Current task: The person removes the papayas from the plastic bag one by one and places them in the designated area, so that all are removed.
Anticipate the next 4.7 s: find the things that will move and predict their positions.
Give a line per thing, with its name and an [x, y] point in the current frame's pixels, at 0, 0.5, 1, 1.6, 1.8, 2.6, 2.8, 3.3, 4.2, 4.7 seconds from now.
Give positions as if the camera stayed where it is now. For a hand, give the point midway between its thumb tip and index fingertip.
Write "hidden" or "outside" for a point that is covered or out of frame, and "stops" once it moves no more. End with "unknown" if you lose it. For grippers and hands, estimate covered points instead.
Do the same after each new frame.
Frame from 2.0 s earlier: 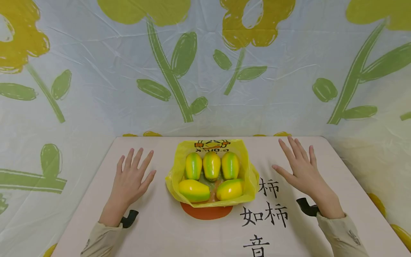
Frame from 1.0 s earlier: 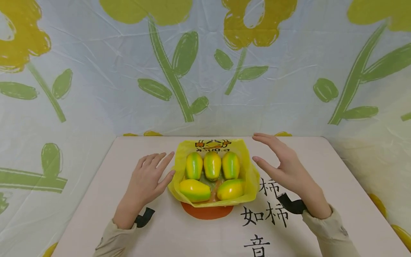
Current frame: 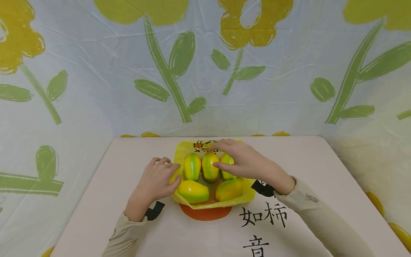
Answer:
yellow-green papaya: [229, 191] [229, 191] [229, 191] [225, 192] [224, 192] [220, 184] [221, 179] [225, 177] [234, 175] [242, 172]
right hand: [212, 160] [212, 181] [220, 196] [220, 198] [220, 196] [221, 186] [223, 180] [226, 177] [238, 176] [247, 171]

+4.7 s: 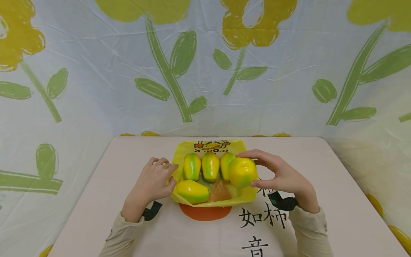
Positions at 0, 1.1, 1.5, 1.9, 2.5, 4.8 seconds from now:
yellow-green papaya: [243, 173] [267, 154] [274, 146] [276, 142] [271, 147] [271, 153]
right hand: [247, 171] [276, 150] [282, 140] [284, 134] [277, 138] [273, 149]

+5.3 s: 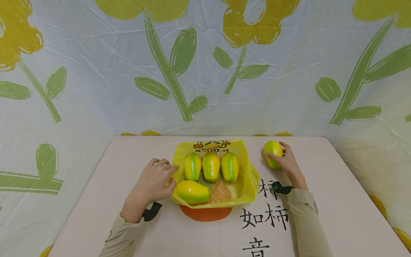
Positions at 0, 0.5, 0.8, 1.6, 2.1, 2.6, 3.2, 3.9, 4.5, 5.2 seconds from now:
right hand: [276, 147] [280, 143] [282, 138] [268, 130] [248, 124] [216, 123] [186, 156] [192, 189] [193, 196] [191, 195]

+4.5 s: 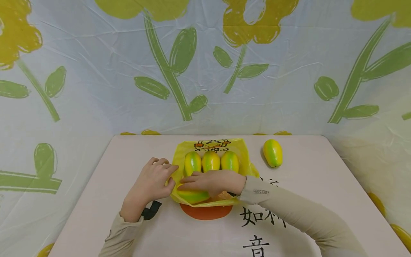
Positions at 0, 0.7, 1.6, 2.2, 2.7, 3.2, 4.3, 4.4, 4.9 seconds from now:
yellow-green papaya: [193, 193] [193, 193] [194, 187] [198, 180] [206, 175] [216, 169] [263, 142] [266, 140] [286, 137]
right hand: [194, 195] [191, 194] [193, 188] [201, 176] [210, 175] [221, 169] [269, 146] [273, 144] [292, 141]

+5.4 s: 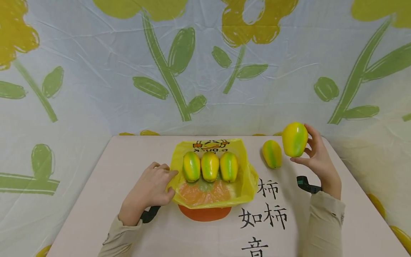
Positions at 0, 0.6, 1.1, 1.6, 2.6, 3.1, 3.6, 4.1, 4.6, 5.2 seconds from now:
yellow-green papaya: [295, 140] [296, 147] [292, 151] stops
right hand: [300, 142] [302, 148] [298, 152] [294, 153] [297, 153] [301, 152] [299, 143] [289, 137] [279, 135] [257, 138]

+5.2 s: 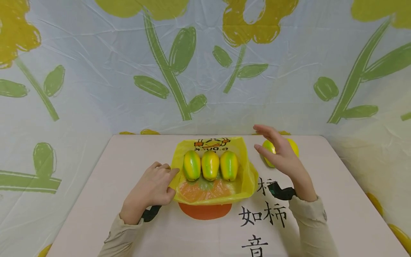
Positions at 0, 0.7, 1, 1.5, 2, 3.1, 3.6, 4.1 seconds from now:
right hand: [258, 137] [222, 148] [220, 154] [224, 159] [230, 171] stops

